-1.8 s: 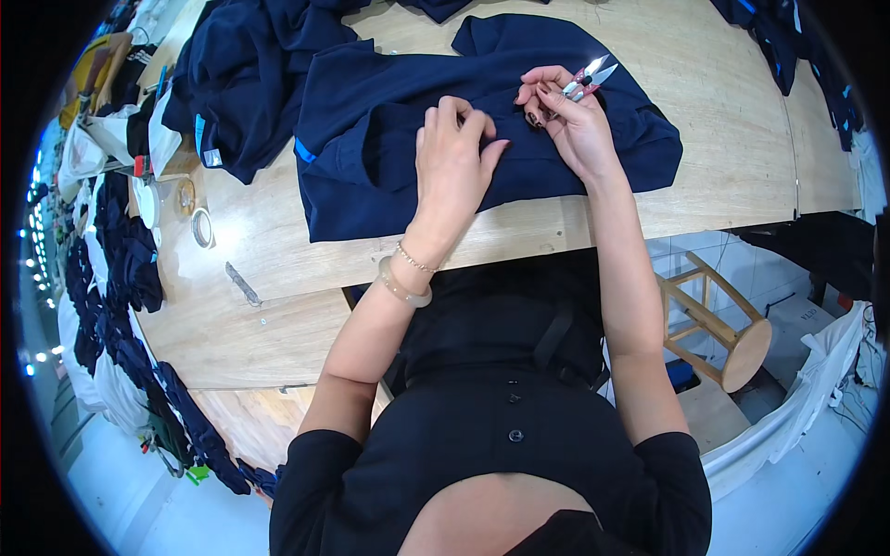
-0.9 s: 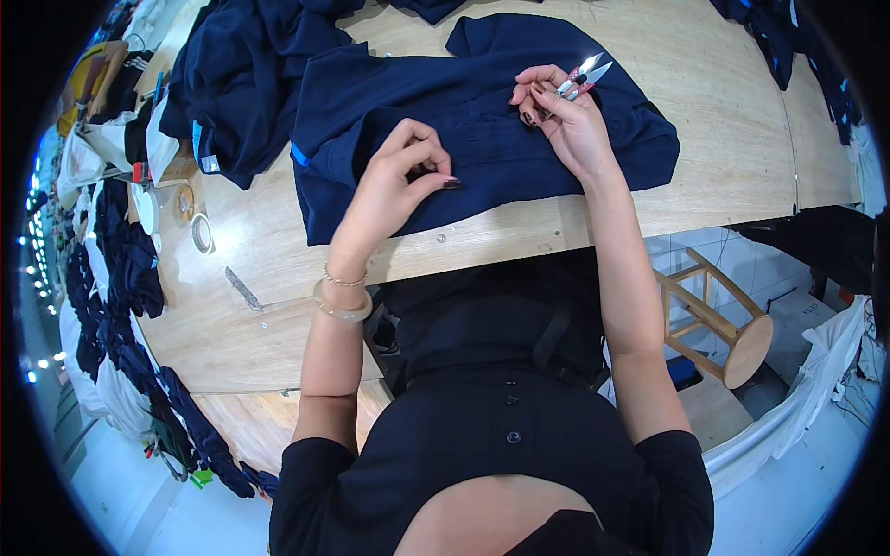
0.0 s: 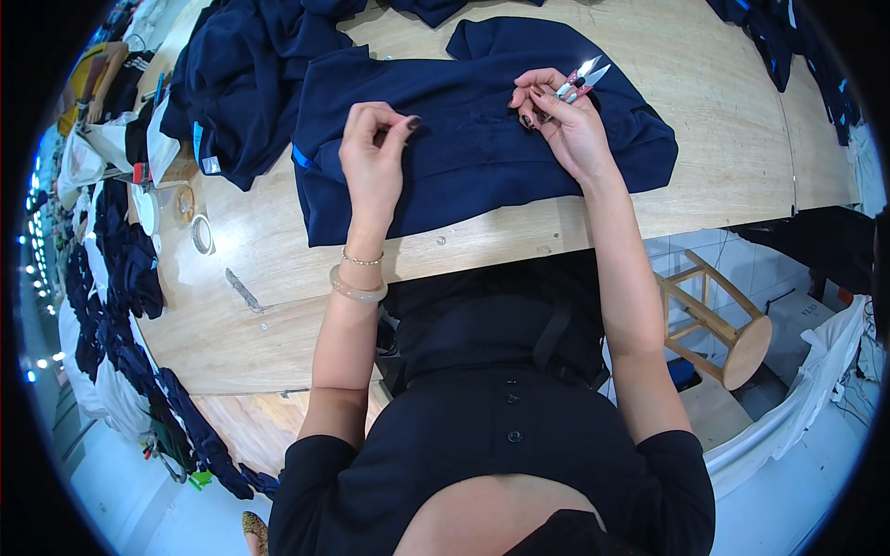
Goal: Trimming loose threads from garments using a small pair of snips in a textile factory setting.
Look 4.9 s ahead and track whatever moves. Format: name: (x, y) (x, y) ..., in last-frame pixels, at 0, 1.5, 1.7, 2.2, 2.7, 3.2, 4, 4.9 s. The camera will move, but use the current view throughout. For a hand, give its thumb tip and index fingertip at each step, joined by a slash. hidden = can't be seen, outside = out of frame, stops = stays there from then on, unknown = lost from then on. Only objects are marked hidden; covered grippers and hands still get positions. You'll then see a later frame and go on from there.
red-handled thread snips: (578, 82) (580, 84) (581, 83) (580, 83) (576, 83) (549, 73) (522, 118) (519, 122)
left hand: (410, 120)/(403, 125) (441, 159)/(430, 156) (384, 132)/(376, 135) (472, 186)/(463, 179) (496, 149)/(480, 145) (482, 139)/(476, 132) (473, 113)/(472, 111) (470, 114)/(468, 115)
right hand: (534, 88)/(519, 84) (535, 89)/(520, 83) (536, 89)/(521, 83) (535, 89)/(520, 83) (533, 88)/(518, 81) (541, 62)/(527, 73) (528, 123)/(535, 109) (526, 126)/(537, 113)

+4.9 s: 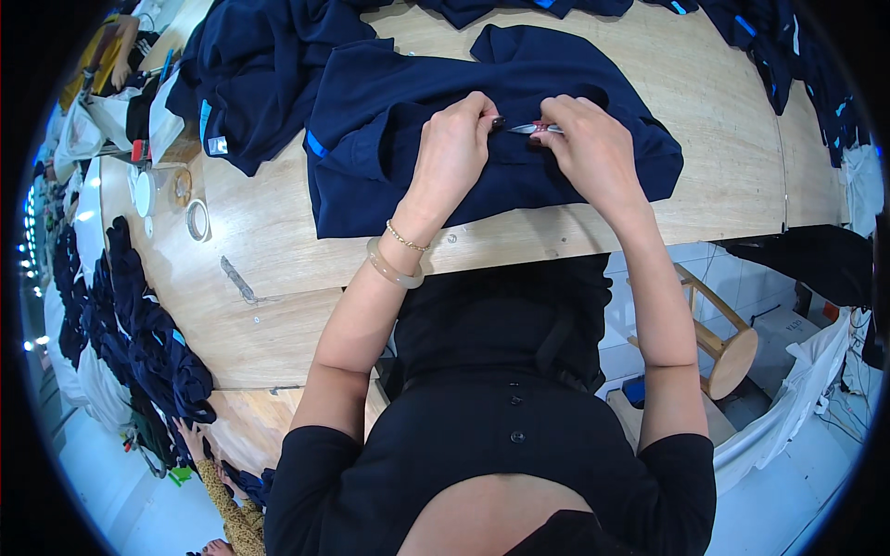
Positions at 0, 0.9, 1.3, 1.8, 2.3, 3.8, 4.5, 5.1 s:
red-handled thread snips: (537, 128) (547, 118) (529, 128) (529, 121) (545, 107) (544, 104) (539, 114) (577, 129)
navy trousers with blue stripes: (495, 138) (498, 137) (496, 138) (496, 138) (498, 137) (498, 140) (469, 128) (482, 123)
left hand: (489, 116)/(487, 117) (486, 119)/(485, 119) (487, 117)/(484, 118) (487, 117)/(481, 121) (479, 205)/(465, 200) (486, 154)/(479, 147) (482, 133)/(482, 130) (508, 138)/(504, 132)
right hand: (542, 133)/(555, 121) (549, 124)/(559, 123) (532, 135)/(544, 126) (532, 132)/(545, 121) (539, 117)/(555, 113) (539, 113)/(549, 110) (540, 123)/(548, 113) (571, 136)/(580, 124)

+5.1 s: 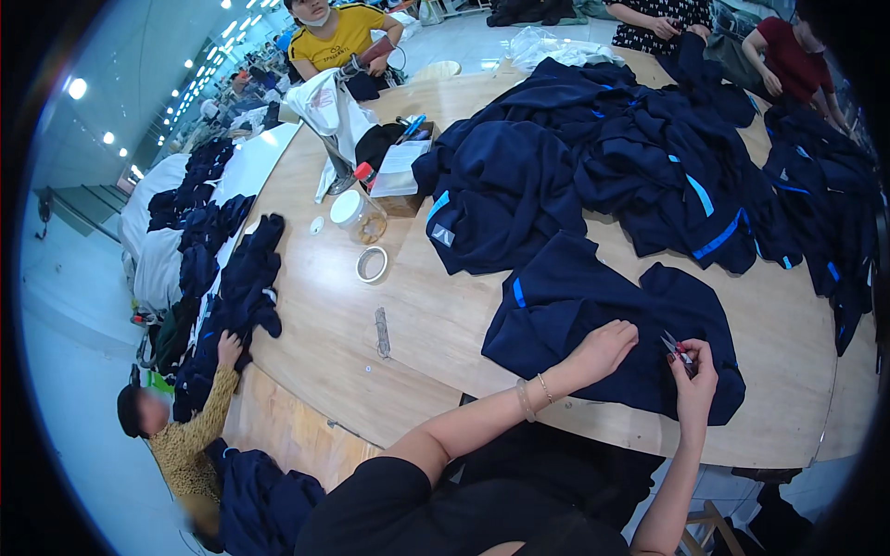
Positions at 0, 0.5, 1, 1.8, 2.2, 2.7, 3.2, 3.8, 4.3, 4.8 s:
red-handled thread snips: (679, 353) (660, 349) (650, 344) (660, 338) (661, 333) (665, 330) (667, 326) (668, 324) (669, 319) (646, 337)
left hand: (631, 344)/(631, 339) (623, 324)/(624, 325) (621, 324)/(622, 325) (600, 395)/(590, 398) (605, 374)/(603, 363) (612, 350)/(613, 344) (630, 354)/(631, 342) (620, 352)/(625, 340) (618, 330)/(616, 320) (626, 327)/(623, 309)
right hand: (673, 357)/(682, 350) (655, 354)/(670, 350) (648, 350)/(661, 344) (654, 342)/(662, 340) (657, 335)/(662, 333) (659, 332)/(664, 331) (662, 328)/(666, 327) (665, 327)/(668, 325) (667, 322)/(669, 322) (633, 337)/(632, 330)

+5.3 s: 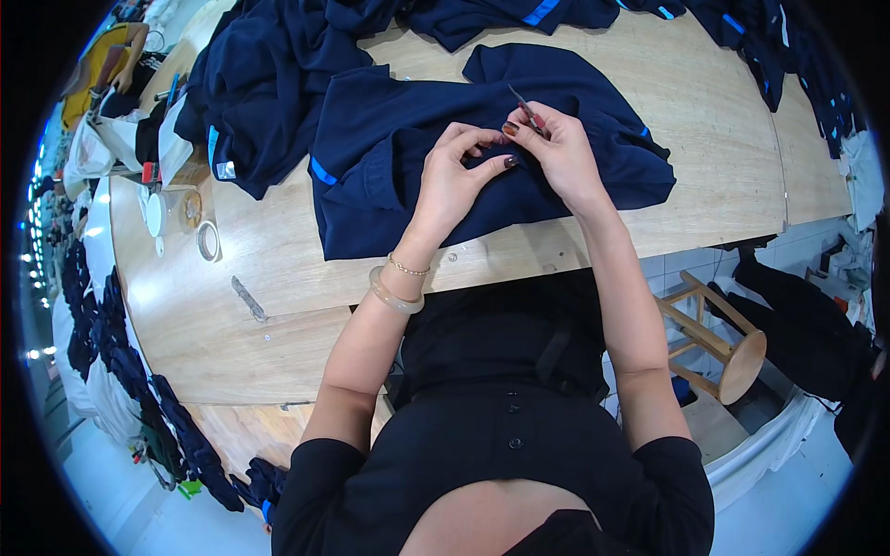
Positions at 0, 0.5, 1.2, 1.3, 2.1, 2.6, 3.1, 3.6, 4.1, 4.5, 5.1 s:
red-handled thread snips: (527, 113) (613, 92) (542, 146) (541, 145) (538, 146) (543, 148) (552, 136) (558, 136) (527, 161) (523, 162) (516, 163)
left hand: (505, 164)/(500, 143) (486, 142)/(487, 141) (491, 136)/(491, 131) (491, 136)/(492, 131) (476, 135)/(480, 131) (436, 149)/(451, 155) (477, 222)/(472, 209) (463, 150)/(470, 131) (478, 154)/(472, 146) (477, 148)/(471, 144) (474, 145)/(473, 142)
right hand: (505, 126)/(505, 127) (571, 98)/(562, 103) (547, 152)/(560, 144) (545, 152)/(559, 144) (542, 155)/(557, 147) (546, 157)/(559, 148) (547, 144)/(562, 139) (549, 144)/(564, 138) (523, 170)/(539, 157) unknown

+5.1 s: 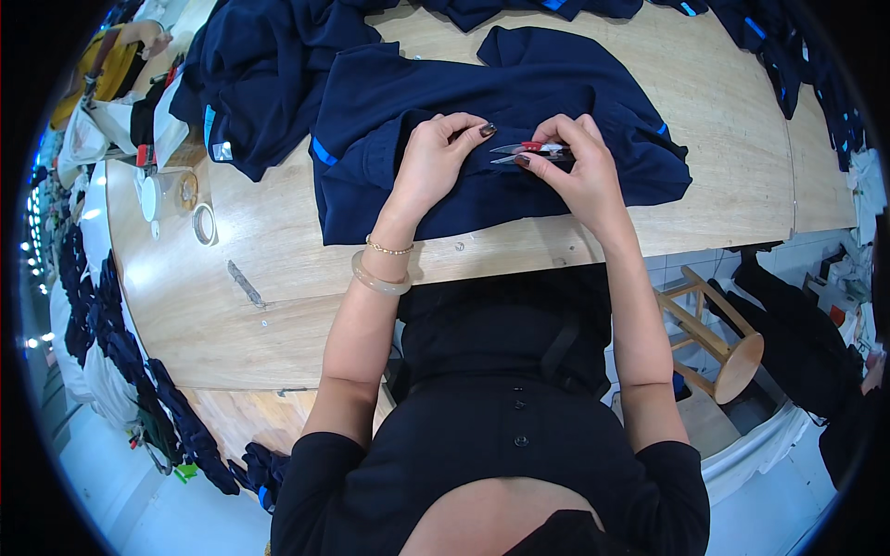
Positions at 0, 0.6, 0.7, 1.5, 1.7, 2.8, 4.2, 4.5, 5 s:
red-handled thread snips: (530, 152) (534, 143) (553, 137) (563, 146) (555, 153) hidden (568, 112) (564, 112) (565, 123)
left hand: (486, 130)/(484, 126) (484, 133)/(485, 125) (482, 136)/(484, 127) (486, 146)/(487, 144) (487, 143)/(488, 141) (482, 133)/(485, 133) (488, 248)/(487, 237) (494, 158)/(492, 141) (488, 143)/(492, 137)
right hand: (523, 162)/(539, 147) (535, 143)/(542, 142) (552, 136)/(559, 136) (558, 158)/(572, 145) (552, 161)/(565, 154) unknown

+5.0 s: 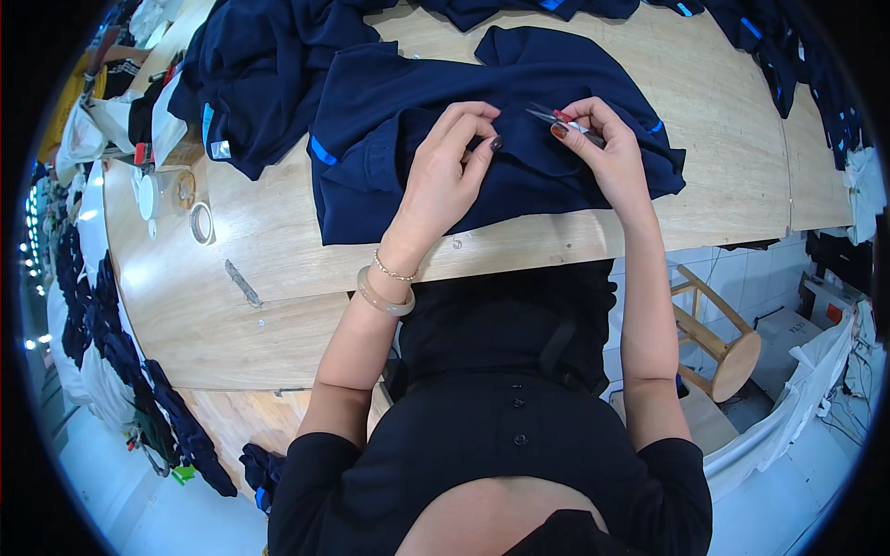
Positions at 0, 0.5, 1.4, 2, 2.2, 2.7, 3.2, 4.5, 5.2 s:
red-handled thread snips: (563, 122) (565, 150) (553, 151) (547, 151) (595, 128) (573, 165) (601, 153) (560, 194) (552, 195)
left hand: (487, 142)/(491, 136) (499, 133)/(497, 131) (501, 134)/(500, 132) (500, 140)/(500, 136) (538, 242)/(535, 241) (483, 169)/(497, 175) (490, 171)/(501, 172) (514, 176)/(522, 169) (516, 175)/(527, 170)
right hand: (553, 129)/(563, 123) (557, 156)/(563, 149) (547, 155)/(561, 149) (543, 155)/(559, 148) (585, 134)/(590, 126) (545, 167)/(545, 141) (561, 151)/(564, 152) (551, 206)/(551, 216) (543, 211)/(547, 223)

